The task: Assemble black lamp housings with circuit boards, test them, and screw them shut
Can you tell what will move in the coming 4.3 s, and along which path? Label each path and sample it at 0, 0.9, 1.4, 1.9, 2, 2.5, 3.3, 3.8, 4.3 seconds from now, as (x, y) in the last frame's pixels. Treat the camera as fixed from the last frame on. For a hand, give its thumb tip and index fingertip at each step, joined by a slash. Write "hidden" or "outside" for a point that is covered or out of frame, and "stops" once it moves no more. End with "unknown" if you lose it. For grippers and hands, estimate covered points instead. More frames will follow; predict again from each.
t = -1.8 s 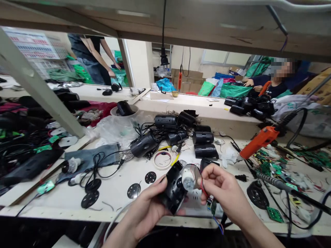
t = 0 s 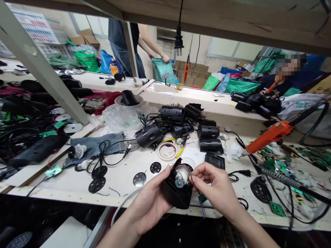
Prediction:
open black lamp housing with wired circuit board: (178, 185) (179, 185) (177, 185) (178, 181) (178, 182) (179, 187) (218, 235) outside outside
left hand: (172, 166)/(183, 168) (173, 165)/(185, 167) (173, 163)/(183, 166) (172, 161)/(184, 166) (173, 162)/(186, 169) (176, 168)/(186, 174) (208, 214)/(209, 200) (218, 225)/(224, 209) (227, 235)/(232, 219)
right hand: (192, 178)/(192, 179) (193, 178)/(194, 180) (192, 179)/(191, 181) (191, 175)/(188, 176) (190, 175)/(188, 177) (192, 180)/(193, 190) outside outside outside

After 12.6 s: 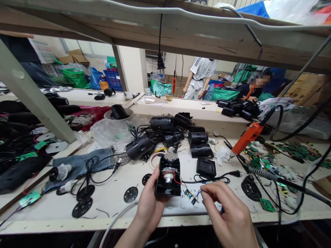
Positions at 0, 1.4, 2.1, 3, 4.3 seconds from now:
open black lamp housing with wired circuit board: (169, 177) (179, 180) (177, 180) (178, 179) (173, 178)
left hand: (161, 168)/(166, 164) (183, 188)/(172, 165) (180, 181)/(172, 166) (180, 180)/(176, 168) (180, 188)/(165, 166)
right hand: (206, 193)/(201, 193) (196, 186)/(190, 188) (194, 183)/(187, 184) (190, 182)/(184, 183) (191, 194)/(184, 200)

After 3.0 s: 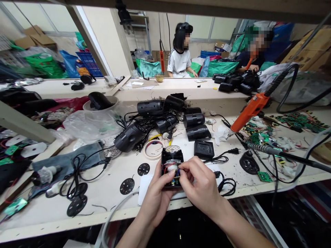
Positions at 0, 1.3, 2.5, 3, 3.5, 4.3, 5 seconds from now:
open black lamp housing with wired circuit board: (172, 167) (168, 166) (164, 164) (168, 162) (173, 160) (172, 165) (174, 163)
left hand: (174, 169)/(170, 156) (174, 177)/(158, 154) (173, 173)/(156, 154) (174, 172)/(167, 154) (176, 168)/(175, 160) (183, 179)/(172, 156) (176, 179)/(175, 158)
right hand: (185, 170)/(179, 171) (187, 180)/(181, 187) (181, 178)/(174, 181) (187, 186)/(176, 175) (189, 179)/(185, 173) (174, 172)/(165, 167) (181, 171)/(172, 173)

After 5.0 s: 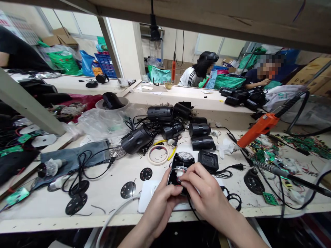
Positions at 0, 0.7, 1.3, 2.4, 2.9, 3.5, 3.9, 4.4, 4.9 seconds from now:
open black lamp housing with wired circuit board: (180, 172) (181, 172) (184, 172) (179, 168) (175, 167) (179, 170) (181, 172) (184, 171) (180, 171)
black curved lamp housing cover: (203, 143) (203, 143) (203, 143) (200, 140) (205, 136) (206, 147) (207, 151) (204, 151) (204, 151)
left hand: (181, 189)/(180, 167) (179, 189)/(180, 168) (183, 183)/(183, 170) (177, 176)/(174, 158) (170, 165)/(174, 160) (172, 167)/(179, 164) (178, 168)/(181, 163) (173, 163)/(185, 162) (180, 177)/(182, 163)
right hand: (187, 181)/(179, 182) (190, 186)/(178, 184) (193, 190)/(181, 187) (189, 143)/(203, 139) (198, 139)/(211, 132) (203, 154)/(210, 138) (206, 160)/(210, 143) (193, 171)/(186, 167) (191, 180)/(185, 177)

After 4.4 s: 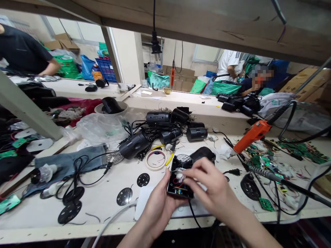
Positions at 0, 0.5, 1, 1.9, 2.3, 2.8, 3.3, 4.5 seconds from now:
black curved lamp housing cover: (203, 156) (203, 156) (199, 159) (200, 160) (210, 142) (199, 167) (183, 167) (178, 170)
left hand: (171, 169)/(183, 167) (178, 183)/(179, 169) (179, 183)/(178, 167) (182, 187)/(180, 170) (181, 187)/(179, 172) (186, 187)/(183, 169) (191, 182)/(185, 164) (186, 195)/(179, 162)
right hand: (191, 177)/(184, 173) (188, 186)/(182, 183) (196, 163)/(207, 150) (198, 162)/(201, 150) (224, 138)/(209, 140) (211, 167)/(201, 147) (197, 178)/(193, 148) (189, 184)/(186, 154)

